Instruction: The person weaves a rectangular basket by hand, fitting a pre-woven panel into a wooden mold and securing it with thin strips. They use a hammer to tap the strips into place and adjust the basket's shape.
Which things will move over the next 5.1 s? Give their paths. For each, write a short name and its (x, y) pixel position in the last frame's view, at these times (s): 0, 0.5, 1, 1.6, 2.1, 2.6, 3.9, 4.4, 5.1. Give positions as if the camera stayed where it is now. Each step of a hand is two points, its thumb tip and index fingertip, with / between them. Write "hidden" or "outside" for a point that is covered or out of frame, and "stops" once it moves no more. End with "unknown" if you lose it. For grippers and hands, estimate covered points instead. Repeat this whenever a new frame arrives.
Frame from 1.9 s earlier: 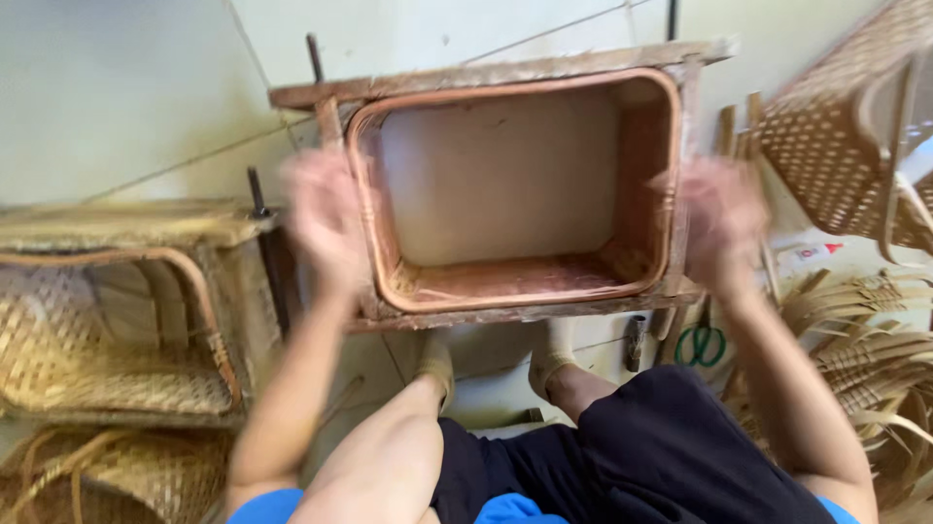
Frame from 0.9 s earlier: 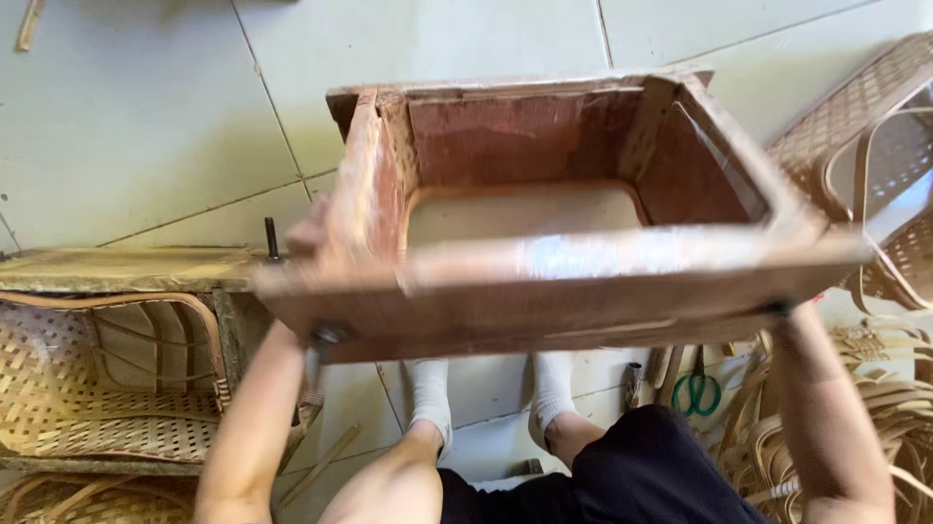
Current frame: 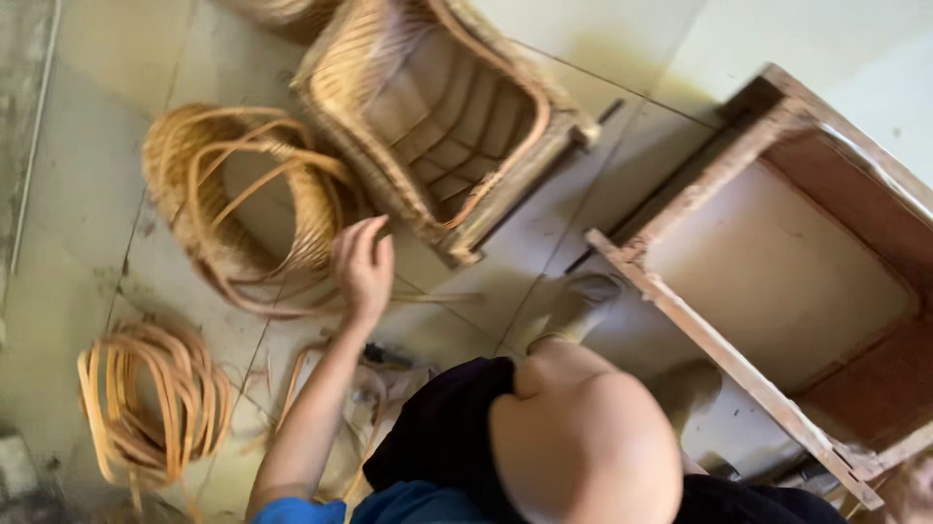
rectangular bamboo rim hoop: (270, 215) (260, 249) (180, 228) (891, 364) (884, 336) (867, 287) (832, 282) (814, 285) (813, 279)
left hand: (387, 237)/(382, 219) (354, 291)/(343, 274) (300, 288)/(293, 276) (642, 318)/(681, 322) (646, 276)/(674, 260) (613, 311)/(635, 272) (619, 310)/(621, 274) (615, 316)/(623, 276) (618, 320)/(616, 282)
right hand: (813, 313)/(823, 298) (816, 327)/(820, 312) (850, 355)/(851, 341) outside (745, 434)/(754, 426) (755, 395)/(762, 382) (802, 417)/(883, 406) (762, 436)/(780, 416) (848, 375)/outside

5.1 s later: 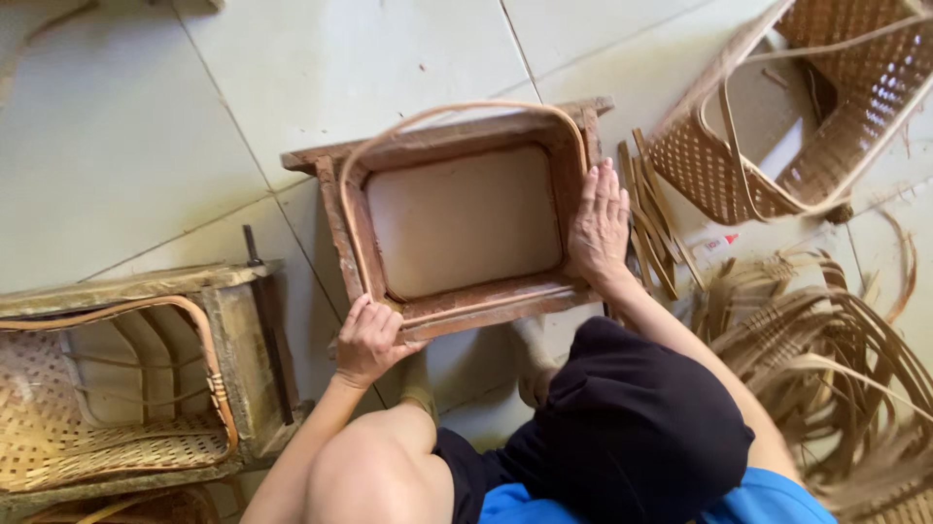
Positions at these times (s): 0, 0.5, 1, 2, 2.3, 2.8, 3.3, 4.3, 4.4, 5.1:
left hand: (427, 340)/(396, 321) (426, 333)/(397, 317) (344, 196)/(326, 191) (340, 186)/(319, 186) (346, 189)/(319, 187) (453, 148)/(450, 144) (462, 169)/(448, 168) (496, 151)/(457, 108) (494, 155)/(457, 112) (495, 152)/(464, 119)
right hand: (582, 214)/(599, 171) (475, 112)/(449, 102) (467, 112)/(449, 103) (461, 151)/(454, 145) (460, 152)/(453, 147) (472, 158)/(463, 140) (595, 156)/(581, 104) (566, 303)/(547, 261) (518, 311)/(498, 286) (459, 302)/(468, 294)

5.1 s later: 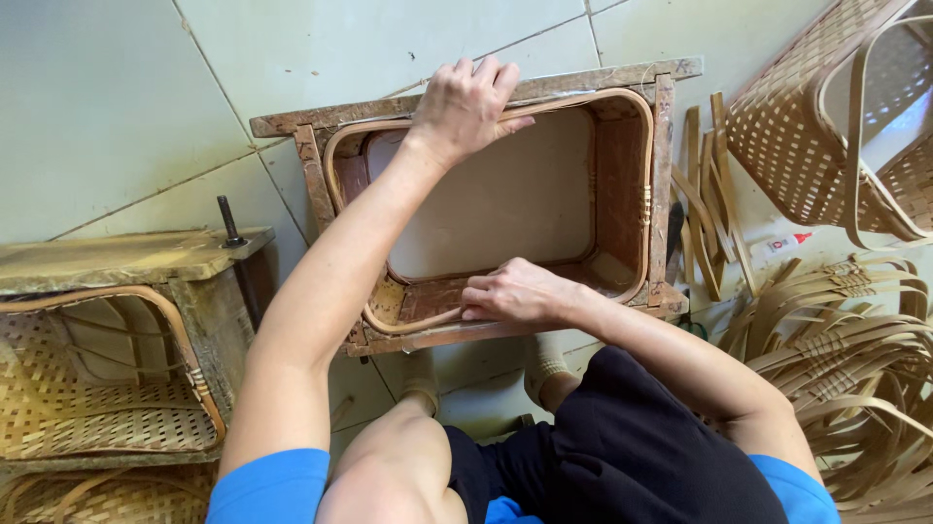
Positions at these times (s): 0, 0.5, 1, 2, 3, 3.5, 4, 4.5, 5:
rectangular bamboo rim hoop: (491, 211) (490, 196) (484, 196) (507, 196) (495, 191) stops
woven bamboo panel loop: hidden hidden hidden outside outside outside outside (378, 303) (464, 300)
left hand: (531, 128)/(495, 79) (514, 333)/(500, 235) (480, 337)/(494, 295) (501, 338)/(498, 300) outside outside unknown
right hand: (469, 316)/(479, 305) (531, 325)/(518, 274) (539, 324)/(516, 291) (479, 109)/(487, 76) unknown

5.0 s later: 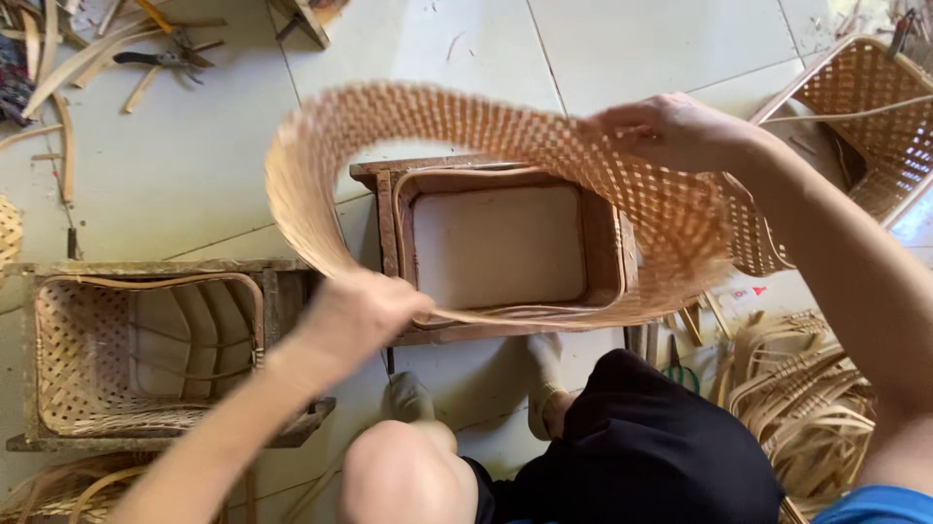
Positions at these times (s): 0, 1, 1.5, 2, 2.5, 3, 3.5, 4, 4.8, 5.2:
woven bamboo panel loop: (499, 204) (537, 233) (535, 234) (535, 233) (521, 184) (491, 229) (527, 222) (519, 241) (502, 234) (502, 224)
left hand: (406, 310)/(423, 303) (495, 216)/(501, 209) (494, 222)/(506, 202) (495, 221)/(502, 215) (225, 202)/(216, 162) (299, 251)/(310, 210) (401, 258)/(393, 221) (409, 252)/(402, 245) (471, 264)/(469, 227) (471, 254)/(473, 244)
right hand: (608, 148)/(583, 127) (544, 246)/(530, 211) (545, 246)/(531, 215) (548, 241)/(540, 218) (548, 200)/(534, 186) (513, 243)/(499, 228) (546, 245)/(524, 227) (517, 249)/(515, 248) (490, 253)/(490, 250) (589, 218)/(592, 182)

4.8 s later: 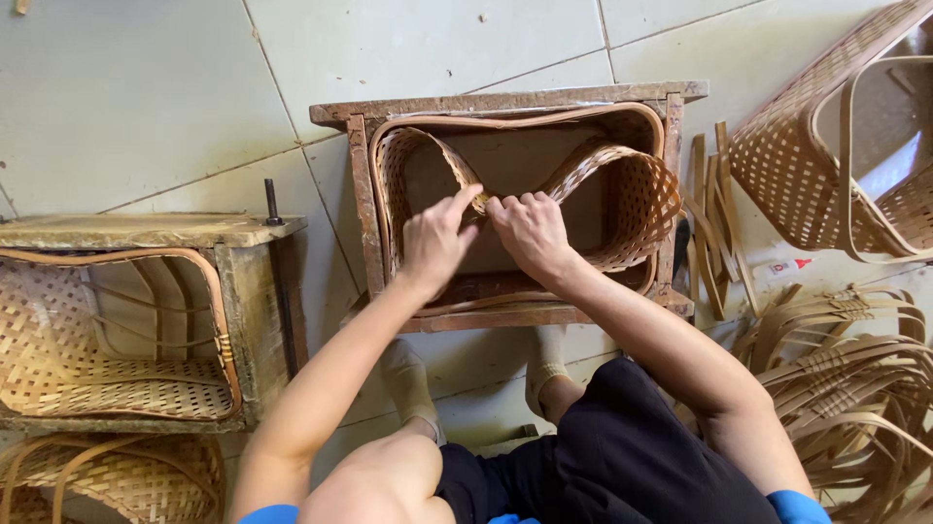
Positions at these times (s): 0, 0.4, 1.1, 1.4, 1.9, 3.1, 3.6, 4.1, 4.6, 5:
left hand: (479, 229)/(478, 184) (479, 220)/(482, 208) (485, 217)/(484, 208) (485, 215)/(485, 210) (527, 261)/(519, 224) (520, 281)/(528, 254) (527, 270)/(530, 245) (530, 134)/(523, 67) (529, 147)/(518, 81) (531, 142)/(521, 78)
right hand: (502, 215)/(503, 211) (641, 198)/(655, 150) (673, 203)/(670, 202) (645, 205)/(640, 202) (635, 209)/(639, 183) (579, 239)/(579, 196) (623, 326)/(633, 284) (661, 122)/(665, 48) (439, 338)/(428, 292) (489, 189)/(479, 163)

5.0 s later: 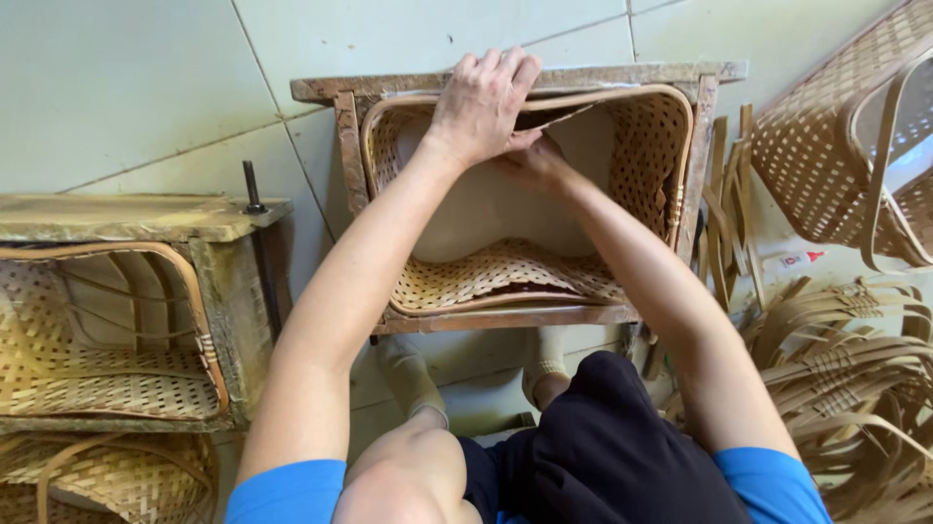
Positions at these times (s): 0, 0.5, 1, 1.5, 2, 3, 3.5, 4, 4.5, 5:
woven bamboo panel loop: (526, 201) (522, 198) (526, 198) (526, 198) (518, 201) (513, 198) (506, 200) (515, 205) (507, 202) (509, 195)
left hand: (535, 134)/(527, 63) (512, 117)/(519, 66) (528, 133)/(518, 66) (530, 123)/(514, 73) (527, 120)/(518, 66) (565, 107)/(516, 61) (508, 333)/(523, 280) (508, 335)/(510, 290) (505, 334)/(511, 286) (505, 332)/(511, 294)
right hand: (486, 180)/(475, 150) (536, 113)/(536, 106) (543, 117)/(551, 95) (528, 109)/(539, 89) (499, 151)/(491, 143) (486, 127)/(477, 115) (491, 279)/(469, 268) (523, 303)/(527, 285) (541, 321)/(523, 299) (538, 311)/(525, 286)

